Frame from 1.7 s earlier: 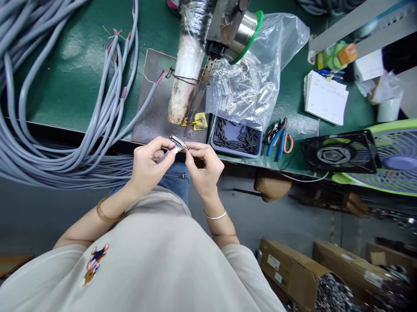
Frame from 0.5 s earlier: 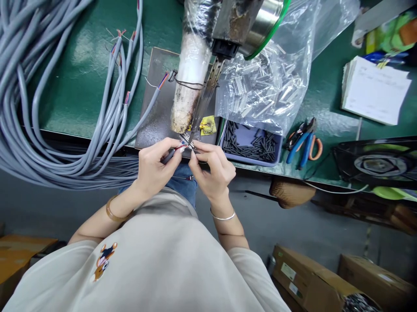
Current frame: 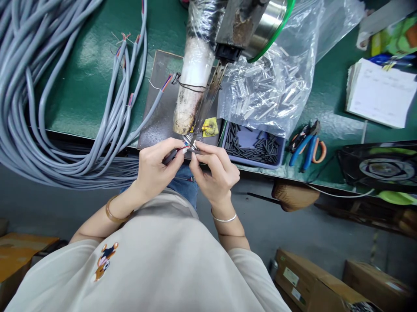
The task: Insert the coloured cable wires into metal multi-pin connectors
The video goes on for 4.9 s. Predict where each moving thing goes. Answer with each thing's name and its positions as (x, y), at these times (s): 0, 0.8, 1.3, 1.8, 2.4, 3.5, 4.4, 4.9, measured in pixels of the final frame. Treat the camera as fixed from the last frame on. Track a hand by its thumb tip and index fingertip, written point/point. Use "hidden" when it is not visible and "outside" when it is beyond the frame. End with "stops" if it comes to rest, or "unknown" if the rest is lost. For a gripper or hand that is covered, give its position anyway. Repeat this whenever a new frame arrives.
grey cable with metal multi-pin connector: (187, 146) (186, 165) (182, 175) (187, 178) (174, 160) (169, 157) (178, 169) (182, 154)
thin silver solder wire: (222, 136) (213, 137) (208, 152) (199, 153) (211, 150) (207, 153) (206, 151) (213, 144)
left hand: (183, 150)/(186, 151) (192, 171)/(181, 168) (181, 182)/(173, 168) (177, 186)/(183, 193) (167, 169)/(167, 165) (174, 166)/(166, 162) (178, 175)/(172, 171) (184, 161)/(176, 162)
right hand: (193, 155)/(192, 161) (193, 175)/(195, 179) (187, 179)/(189, 183) (189, 168)/(198, 173) (199, 175)/(201, 175) (189, 183)/(190, 189) (188, 178)/(185, 184) (192, 164)/(190, 169)

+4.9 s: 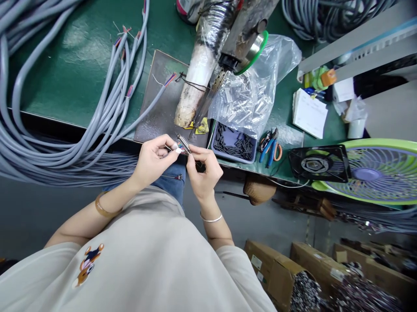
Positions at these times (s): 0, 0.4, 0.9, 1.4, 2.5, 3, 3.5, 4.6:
grey cable with metal multi-pin connector: (182, 146) (185, 140) (186, 138) (185, 140) (187, 137) (187, 143) (185, 165) (189, 164)
thin silver solder wire: (210, 137) (214, 133) (216, 131) (215, 132) (217, 129) (216, 132) hidden (242, 130)
left hand: (185, 152)/(175, 153) (184, 147)/(179, 147) (186, 144)/(181, 145) (185, 145)/(180, 145) (185, 141)/(182, 143) (184, 151)/(183, 150) (177, 173)/(173, 170) (188, 168)/(183, 167)
right hand: (190, 155)/(189, 159) (193, 151)/(192, 156) (193, 148)/(192, 151) (190, 150)/(190, 155) (191, 146)/(191, 148) (194, 151)/(192, 155) unknown

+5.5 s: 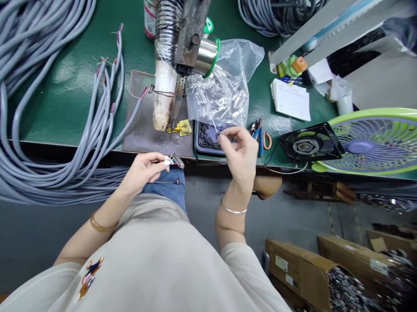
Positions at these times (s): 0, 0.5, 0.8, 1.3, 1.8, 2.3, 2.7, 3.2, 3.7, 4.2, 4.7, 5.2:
grey cable with metal multi-pin connector: (175, 160) (177, 165) (176, 165) (170, 163) (168, 154) (168, 139) (167, 136) (167, 136) (167, 139) (167, 138) (167, 141) (165, 151)
thin silver solder wire: (215, 127) (193, 133) (193, 133) (188, 140) (190, 139) (193, 129) (191, 127) (192, 127) (191, 130) (191, 129) (192, 131) (191, 134)
left hand: (174, 165)/(171, 164) (175, 168)/(172, 169) (174, 168)/(171, 169) (170, 165)/(172, 164) (170, 160)/(163, 160) (169, 146)/(166, 148) (167, 143)/(165, 145) (167, 143)/(165, 146) (167, 145)/(165, 147) (166, 145)/(164, 147) (167, 148)/(164, 150) (170, 153)/(162, 158)
right hand: (219, 136)/(217, 139) (180, 152)/(180, 159) (177, 153)/(178, 160) (173, 166)/(171, 155) (179, 161)/(176, 164) (178, 150)/(176, 157) (176, 147)/(174, 152) (175, 146)/(172, 149) (173, 150)/(173, 157) (173, 146)/(171, 149) (171, 151)/(171, 155) (176, 152)/(176, 156)

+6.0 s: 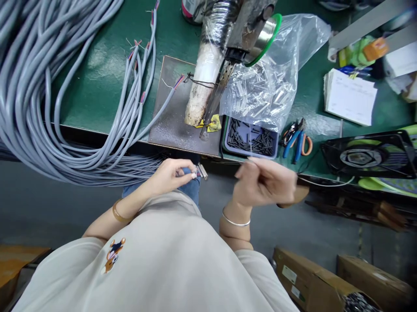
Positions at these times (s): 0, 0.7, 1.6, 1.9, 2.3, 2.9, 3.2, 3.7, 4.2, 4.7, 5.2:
grey cable with metal multi-pin connector: (199, 172) (161, 169) hidden hidden hidden hidden hidden hidden hidden hidden hidden
grey cable with exposed coloured wires: (177, 84) (177, 103) (192, 152) stops
thin silver solder wire: (251, 143) (258, 151) (226, 129) (226, 131) (229, 131) (225, 131) stops
left hand: (196, 176)/(194, 176) (184, 115)/(179, 110) (196, 157)/(190, 156) (193, 155)/(189, 156) (194, 154)/(188, 156) (193, 158)/(191, 160) stops
right hand: (247, 161)/(244, 159) (220, 160)/(215, 153) (201, 153)/(198, 155) (200, 153)/(197, 156) (203, 154)/(202, 149) (201, 153)/(198, 155) (202, 155)/(201, 158) (200, 154)/(199, 156) (200, 152)/(200, 156) stops

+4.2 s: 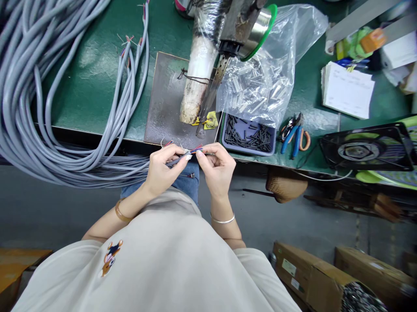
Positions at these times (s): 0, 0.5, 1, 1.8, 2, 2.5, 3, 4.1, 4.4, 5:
left hand: (190, 157)/(187, 158) (189, 157)/(188, 159) (190, 157)/(187, 159) (193, 157)/(197, 152) (193, 158)/(193, 154) (189, 155)/(188, 159) (193, 154)/(188, 158) (195, 151)/(189, 152) stops
right hand: (197, 151)/(197, 155) (197, 152)/(196, 155) (198, 149)/(196, 153) (194, 157)/(190, 156) (194, 153)/(192, 157) (209, 145)/(203, 150) (195, 152)/(195, 159) (198, 156)/(191, 145) (197, 155)/(189, 145) (197, 152)/(193, 144)

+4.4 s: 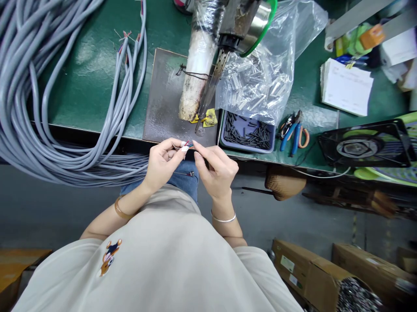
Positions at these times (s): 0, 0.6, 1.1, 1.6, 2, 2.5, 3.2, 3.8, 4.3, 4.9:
left hand: (194, 147)/(188, 149) (194, 148)/(187, 150) (196, 151)/(188, 153) (194, 150)/(185, 153) (194, 150)/(185, 152) (194, 152)/(187, 155) (194, 155)/(190, 156) (192, 158)/(188, 154) (190, 157)/(185, 154) (191, 154)/(182, 152)
right hand: (196, 152)/(189, 143) (197, 149)/(192, 141) (194, 148)/(190, 149) (199, 151)/(194, 152) (197, 153)/(190, 144) (194, 150)/(190, 148) (195, 150)/(193, 154) (193, 154)/(195, 156) (195, 154)/(194, 157) (194, 153)/(190, 152)

